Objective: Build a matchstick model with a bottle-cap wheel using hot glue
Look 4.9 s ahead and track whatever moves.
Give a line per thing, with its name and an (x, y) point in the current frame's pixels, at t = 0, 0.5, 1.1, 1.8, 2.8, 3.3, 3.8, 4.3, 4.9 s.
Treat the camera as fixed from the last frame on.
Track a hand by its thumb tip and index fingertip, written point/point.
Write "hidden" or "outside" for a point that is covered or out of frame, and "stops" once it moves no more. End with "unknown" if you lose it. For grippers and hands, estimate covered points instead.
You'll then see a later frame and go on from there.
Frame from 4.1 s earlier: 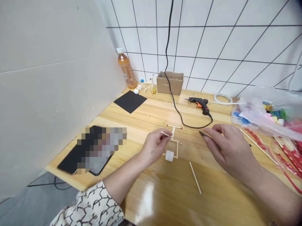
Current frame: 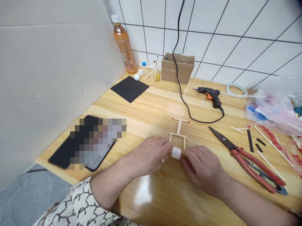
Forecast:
black and orange hot glue gun: (210, 94) (210, 94) (210, 94) (216, 88) (216, 111) (207, 125) (205, 128) stops
short wooden matchstick: (163, 159) (163, 154) (181, 133) (170, 131) (168, 130) (168, 130) (174, 134) stops
left hand: (166, 151)/(167, 154) (163, 152)/(170, 153) (184, 135)/(196, 131) (175, 133)/(178, 133) (172, 131)/(175, 133) (170, 131)/(172, 131) (172, 134)/(174, 134) stops
right hand: (184, 157)/(181, 157) (186, 157)/(183, 158) (225, 107)/(224, 107) (214, 97)/(215, 99) (219, 127)/(212, 117) (215, 138)/(202, 129) (213, 143)/(201, 129) (212, 143)/(202, 130) (209, 143)/(200, 134)

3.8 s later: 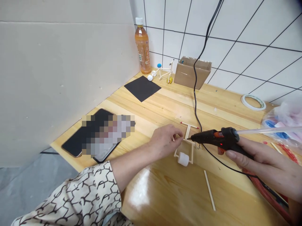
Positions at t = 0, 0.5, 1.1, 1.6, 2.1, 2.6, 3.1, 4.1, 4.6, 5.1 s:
right hand: (226, 156)/(214, 139) (225, 155)/(213, 140) (222, 154)/(212, 143) (222, 154)/(213, 145) (224, 155)/(215, 146) (223, 155)/(213, 145) (222, 154)/(214, 149) (222, 155)/(215, 150) (222, 155)/(213, 147) (225, 157)/(217, 150)

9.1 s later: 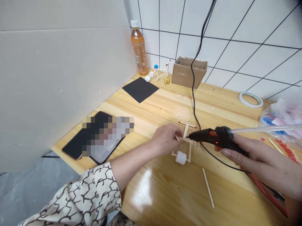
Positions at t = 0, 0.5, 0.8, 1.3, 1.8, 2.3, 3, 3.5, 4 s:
black and orange hot glue gun: (215, 136) (221, 135) (220, 137) (218, 137) (219, 136) (220, 136) (215, 136) stops
short wooden matchstick: (180, 137) (174, 125) (178, 132) (182, 135) (185, 136) (186, 137) stops
left hand: (181, 140)/(183, 138) (182, 126)/(187, 127) (185, 134)/(189, 136) (186, 136)/(189, 138) (188, 137)/(191, 141) (186, 138)/(188, 141) (184, 139)/(188, 140) (186, 140)/(188, 139) (183, 139)/(184, 139)
right hand: (221, 152)/(214, 145) (229, 152)/(214, 134) (226, 152)/(213, 140) (225, 152)/(214, 145) (227, 152)/(217, 144) (228, 151)/(220, 143) (221, 148)/(208, 136) (221, 147)/(210, 141) (221, 147)/(211, 142)

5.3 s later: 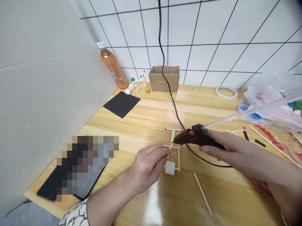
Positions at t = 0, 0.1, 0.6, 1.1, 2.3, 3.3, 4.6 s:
left hand: (165, 156)/(174, 152) (165, 157)/(174, 153) (168, 160)/(176, 156) (167, 158)/(174, 154) (167, 161)/(175, 157) stops
right hand: (201, 148)/(191, 138) (201, 149)/(191, 140) (200, 149)/(193, 144) (200, 149)/(191, 139) (201, 149)/(195, 147) (201, 149)/(190, 140) (203, 151)/(194, 145)

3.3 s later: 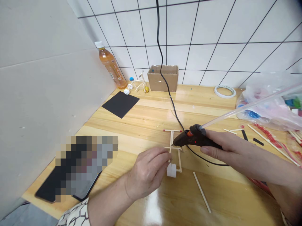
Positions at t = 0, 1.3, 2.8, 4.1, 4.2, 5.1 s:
black and orange hot glue gun: (193, 137) (195, 140) (197, 103) (187, 107) stops
short wooden matchstick: (170, 153) (170, 154) (169, 155) (179, 156) stops
left hand: (166, 160)/(175, 157) (166, 162)/(175, 158) (167, 161)/(174, 161) (169, 152)/(168, 148) (170, 154)/(169, 148) (170, 152)/(172, 146)
right hand: (200, 148)/(189, 139) (202, 151)/(193, 145) (200, 107)/(203, 110) (179, 159)/(172, 155) stops

